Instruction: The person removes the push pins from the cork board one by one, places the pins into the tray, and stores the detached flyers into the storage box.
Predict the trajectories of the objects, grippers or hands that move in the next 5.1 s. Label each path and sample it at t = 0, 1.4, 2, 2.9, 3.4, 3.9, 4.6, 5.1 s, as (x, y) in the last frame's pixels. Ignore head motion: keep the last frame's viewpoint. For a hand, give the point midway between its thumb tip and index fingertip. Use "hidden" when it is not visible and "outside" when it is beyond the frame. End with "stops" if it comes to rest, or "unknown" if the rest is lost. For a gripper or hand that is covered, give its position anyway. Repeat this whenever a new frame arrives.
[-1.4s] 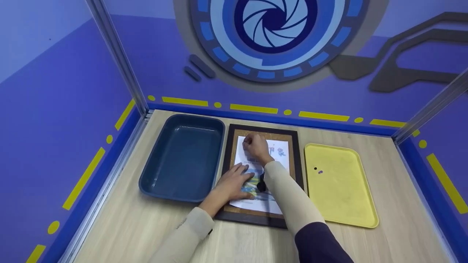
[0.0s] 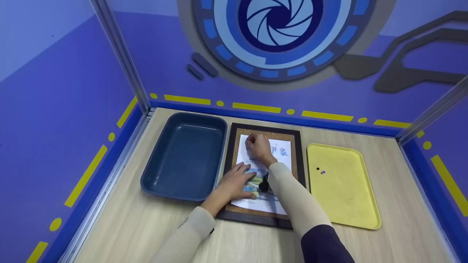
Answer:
dark push pin: hidden hidden (334, 170) (325, 177) stops
right hand: (250, 144) (299, 155) (335, 171) (329, 178) (330, 177) (314, 170) (295, 187) (293, 192)

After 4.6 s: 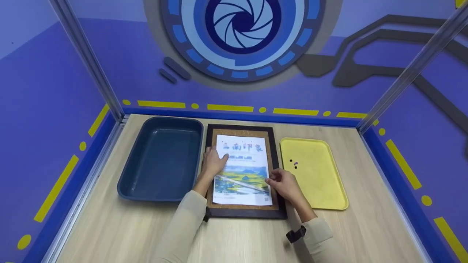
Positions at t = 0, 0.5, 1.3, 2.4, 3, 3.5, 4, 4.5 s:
illustrated landscape flyer: (242, 169) (242, 168) (245, 164) (210, 143) (175, 140) (162, 147) (161, 152) (161, 152)
left hand: (224, 151) (221, 152) (225, 149) (185, 126) (155, 122) (143, 129) (144, 138) (144, 138)
right hand: (271, 179) (270, 184) (275, 181) (242, 160) (206, 162) (191, 166) stops

